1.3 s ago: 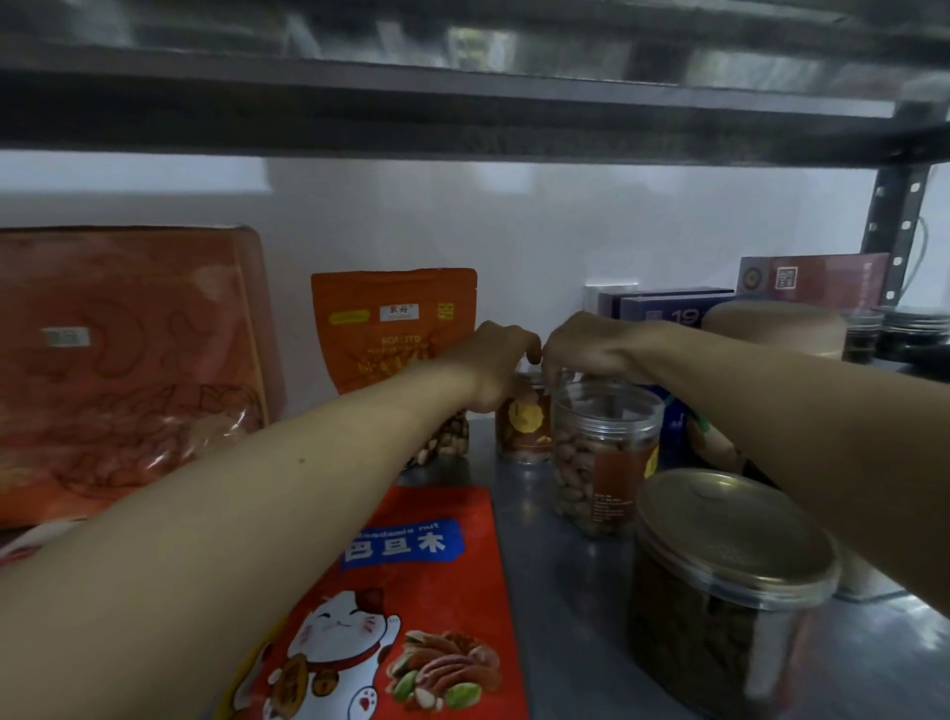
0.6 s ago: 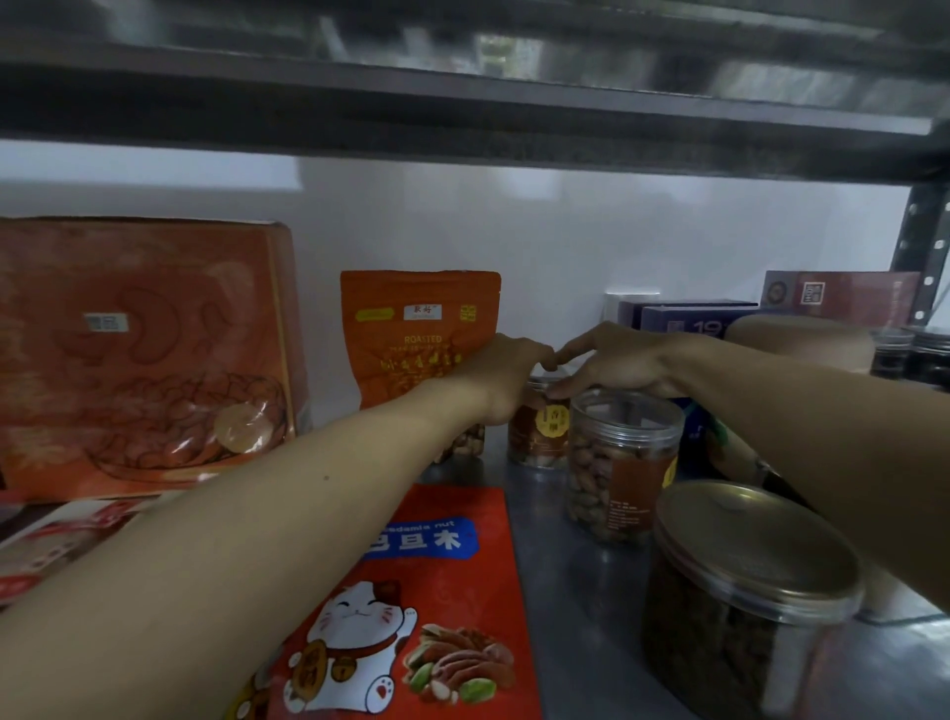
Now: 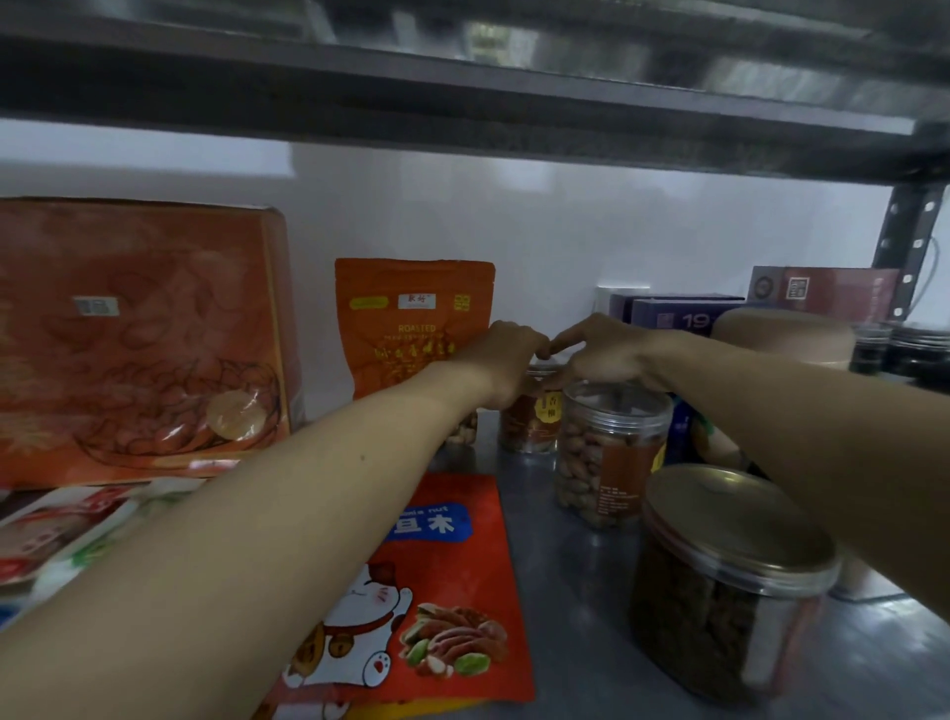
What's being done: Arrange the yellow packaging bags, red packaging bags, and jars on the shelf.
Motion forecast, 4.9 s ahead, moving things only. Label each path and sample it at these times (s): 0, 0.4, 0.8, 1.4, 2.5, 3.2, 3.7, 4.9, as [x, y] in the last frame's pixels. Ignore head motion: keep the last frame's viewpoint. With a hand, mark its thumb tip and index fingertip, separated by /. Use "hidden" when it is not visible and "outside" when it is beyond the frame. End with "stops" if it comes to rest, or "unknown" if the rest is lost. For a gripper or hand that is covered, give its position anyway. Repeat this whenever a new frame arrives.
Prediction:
small clear nut jar with brown and yellow label: [531, 411] [528, 412] [559, 423] stops
clear-lidded nut jar with brown label: [612, 454] [612, 454] [612, 454] [598, 460] [563, 451] [581, 447] [599, 443] [599, 443]
gold-lidded jar with red label: [730, 585] [730, 585] [730, 585] [730, 585] [730, 585] [721, 582] [674, 588] [611, 547]
left hand: [536, 380]/[548, 340] [547, 388]/[549, 341] [564, 365]/[567, 338] [598, 436]/[593, 392] [551, 420]/[563, 385] [802, 534]/[757, 488] [692, 549]/[675, 509] [582, 523]/[598, 466]
right hand: [539, 382]/[537, 346] [540, 375]/[545, 335] [565, 372]/[577, 356] [581, 410]/[608, 410] [546, 373]/[594, 392] [743, 475]/[722, 471] [672, 490]/[714, 492] [671, 519]/[663, 486]

